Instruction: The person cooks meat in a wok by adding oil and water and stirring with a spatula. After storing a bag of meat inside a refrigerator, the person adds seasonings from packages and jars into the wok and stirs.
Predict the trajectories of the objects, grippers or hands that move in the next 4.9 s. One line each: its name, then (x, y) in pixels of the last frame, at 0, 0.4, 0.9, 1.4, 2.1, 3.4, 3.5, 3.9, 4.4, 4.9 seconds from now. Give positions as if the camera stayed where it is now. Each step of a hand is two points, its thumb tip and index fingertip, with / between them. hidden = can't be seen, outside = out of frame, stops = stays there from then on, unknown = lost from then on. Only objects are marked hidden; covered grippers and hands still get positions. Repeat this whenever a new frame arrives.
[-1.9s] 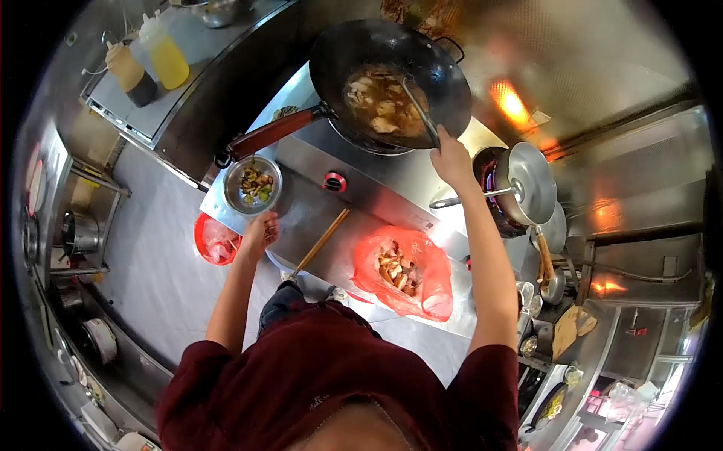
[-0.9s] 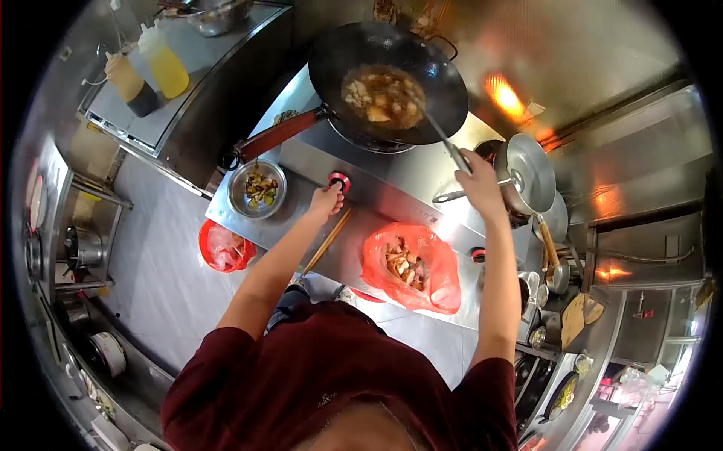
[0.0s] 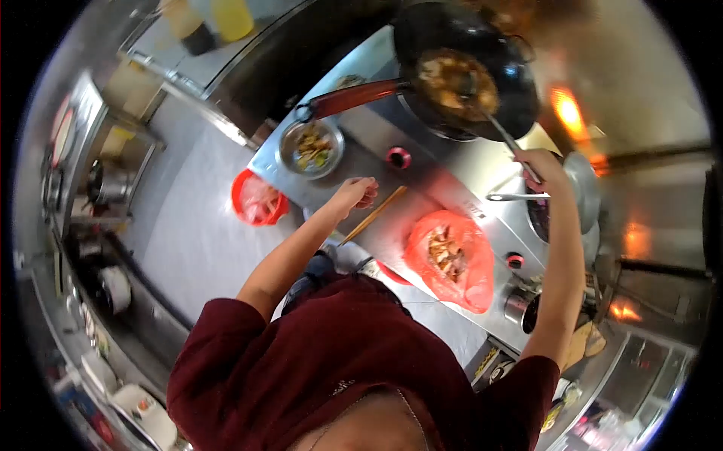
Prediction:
long metal spatula: (497, 126) (493, 124) (497, 114) (502, 150) (446, 249) (228, 247) (245, 272) (496, 265) (508, 98) (525, 107)
left hand: (372, 177)/(375, 187) (297, 179)/(301, 183) (276, 185)/(278, 188) (257, 210)/(259, 213) (236, 256)/(242, 257) (181, 280)/(186, 280) (196, 270)/(201, 271) (258, 245)/(262, 248) (265, 193)/(269, 200) (251, 197)/(253, 204)
right hand: (517, 154)/(519, 163) (514, 152)/(514, 164) (520, 158)/(518, 167) (541, 211)/(538, 221) (514, 310)/(511, 321) (263, 285)/(267, 285) (290, 313)/(292, 316) (490, 337)/(498, 321) (526, 169)/(528, 146) (543, 185)/(553, 165)

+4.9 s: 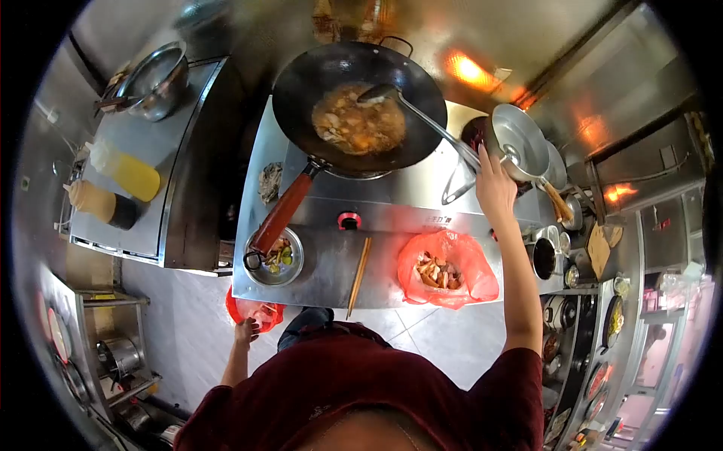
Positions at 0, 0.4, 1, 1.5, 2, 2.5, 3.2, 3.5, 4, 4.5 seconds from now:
long metal spatula: (428, 121) (433, 202) (337, 306) (327, 277) (336, 280) (336, 280) (336, 280) (336, 280) (336, 280) hidden
red plastic bag of meat: (445, 269) (445, 269) (445, 269) (445, 269) (445, 269) (444, 275) (461, 275) (456, 278) (485, 301) (467, 436)
left hand: (250, 318)/(256, 321) (272, 327)/(275, 333) (248, 325)/(254, 326) (255, 271)/(256, 272) (404, 283)/(386, 271) (438, 291)/(434, 293) (458, 290)/(463, 282) (453, 299)/(454, 294) (493, 309)/(503, 295) (516, 448)/(525, 439)
right hand: (483, 173)/(482, 150) (451, 264)/(464, 249) (397, 340)/(398, 331) (380, 301)/(386, 291) (469, 301)/(492, 294) (465, 279)/(469, 279) (480, 276)/(483, 270) (476, 277)/(481, 276) (519, 326)/(515, 326) (441, 450)/(440, 449)

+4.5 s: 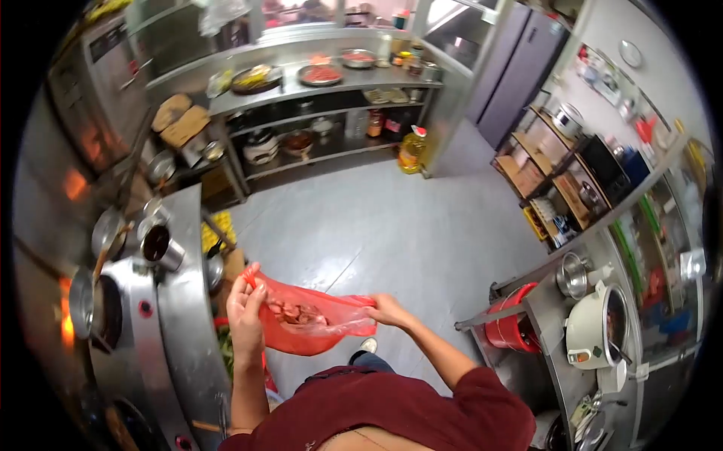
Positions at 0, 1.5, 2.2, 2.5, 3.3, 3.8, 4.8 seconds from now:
red plastic bag of meat: (307, 318) (572, 124) (542, 86) (529, 81) (510, 59) (506, 52) (504, 42)
gray refrigerator door: (503, 59) (503, 59) (503, 59) (503, 59) (500, 57) (479, 41) (466, 38)
left hand: (264, 286)/(259, 265) (540, 143)/(539, 142) (538, 110)/(541, 108) (533, 90)/(532, 93) (507, 63)/(509, 62) (485, 36)/(482, 34) (472, 38)/(467, 36)
right hand: (368, 307)/(370, 304) (545, 116)/(544, 122) (527, 114)/(525, 114) (520, 105)/(519, 106) (510, 83)/(509, 87) (499, 78)/(499, 78) (497, 67)/(498, 68)

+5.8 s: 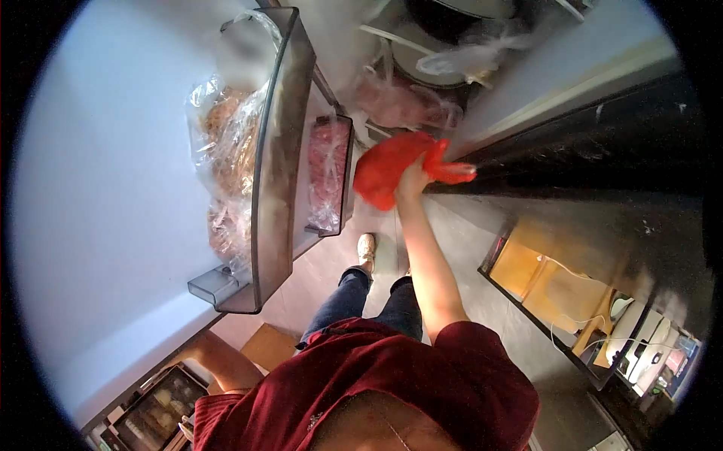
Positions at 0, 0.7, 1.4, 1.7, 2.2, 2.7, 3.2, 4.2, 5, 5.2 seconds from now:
red plastic bag of meat: (393, 168) (377, 208) (408, 180) (483, 262) hidden hidden hidden hidden hidden hidden
gray refrigerator door: (152, 192) (232, 211) (241, 190) (263, 223) (423, 204) hidden hidden hidden hidden hidden
left hand: (148, 330)/(131, 329) (158, 328)/(138, 328) (156, 328)/(134, 325) (228, 411)/(169, 391) (551, 44)/outside (489, 366)/(485, 362) outside outside outside outside
right hand: (422, 153)/(432, 150) (398, 190)/(402, 187) (421, 134)/(422, 134) (431, 275)/(433, 275) (430, 417)/(425, 415) (470, 440)/(467, 438) (413, 447)/(415, 445) outside outside outside

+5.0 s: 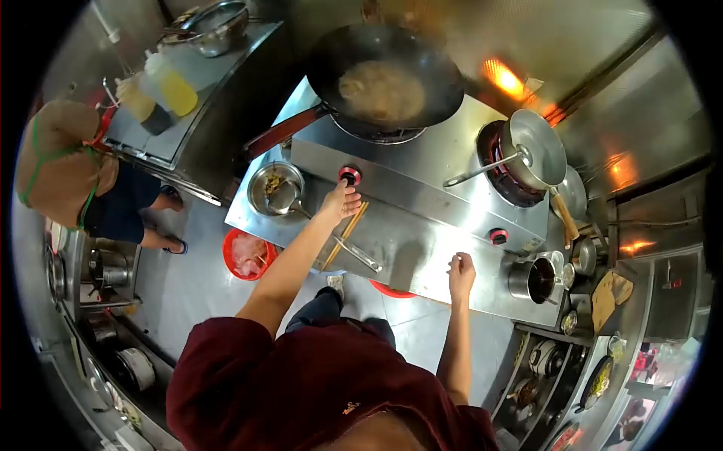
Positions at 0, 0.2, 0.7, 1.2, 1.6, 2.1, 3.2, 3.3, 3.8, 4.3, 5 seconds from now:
long metal spatula: (316, 223) (316, 223) (316, 223) (316, 221) (412, 173) (437, 117) (442, 92) (435, 109) (423, 114) hidden hidden
left hand: (345, 180)/(354, 190) (345, 174)/(353, 186) (348, 183)/(352, 193) (324, 223)/(326, 231) (340, 229)/(348, 230) (282, 240)/(290, 240) (306, 221)/(312, 223) (309, 218)/(316, 220) (333, 203)/(338, 208) (469, 380)/(463, 382) outside
right hand: (456, 257)/(455, 255) (450, 274)/(450, 273) (444, 239)/(444, 237) (363, 259)/(367, 244) (455, 250)/(457, 233) (481, 146)/(481, 133) (485, 132)/(485, 117) (467, 139)/(468, 124) (458, 156)/(463, 135) (479, 431)/(490, 430) outside

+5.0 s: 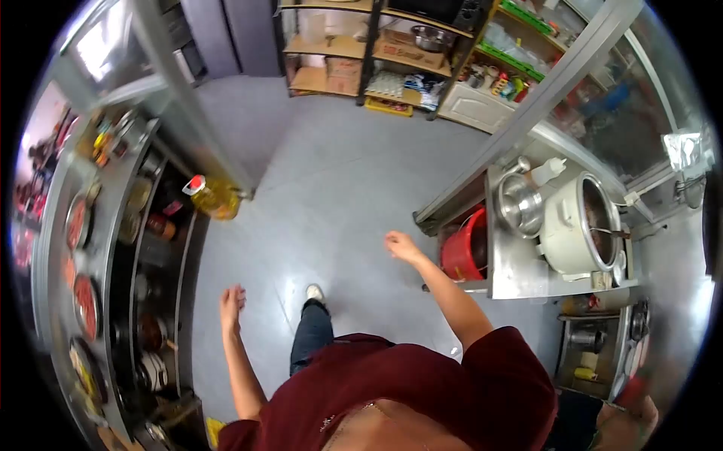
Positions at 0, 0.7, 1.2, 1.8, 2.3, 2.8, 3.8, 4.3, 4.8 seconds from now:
yellow and red seasoning box: hidden hidden hidden (516, 43) (511, 43) (511, 58) (465, 178) (475, 421) outside
seasoning jar with red label: hidden hidden hidden hidden hidden hidden (376, 210) (352, 410) outside
left hand: (236, 287)/(241, 290) (506, 89)/(505, 93) (540, 45)/(537, 47) (517, 39)/(511, 38) (516, 39)/(508, 32) (510, 53)/(508, 53) (471, 176)/(481, 192) (480, 429)/(482, 434) outside
right hand: (385, 242)/(383, 240) (452, 146)/(451, 149) (497, 112)/(495, 115) (511, 95)/(512, 98) (483, 73)/(485, 72) (493, 85)/(502, 82) (382, 210)/(378, 238) (349, 411)/(334, 436) outside

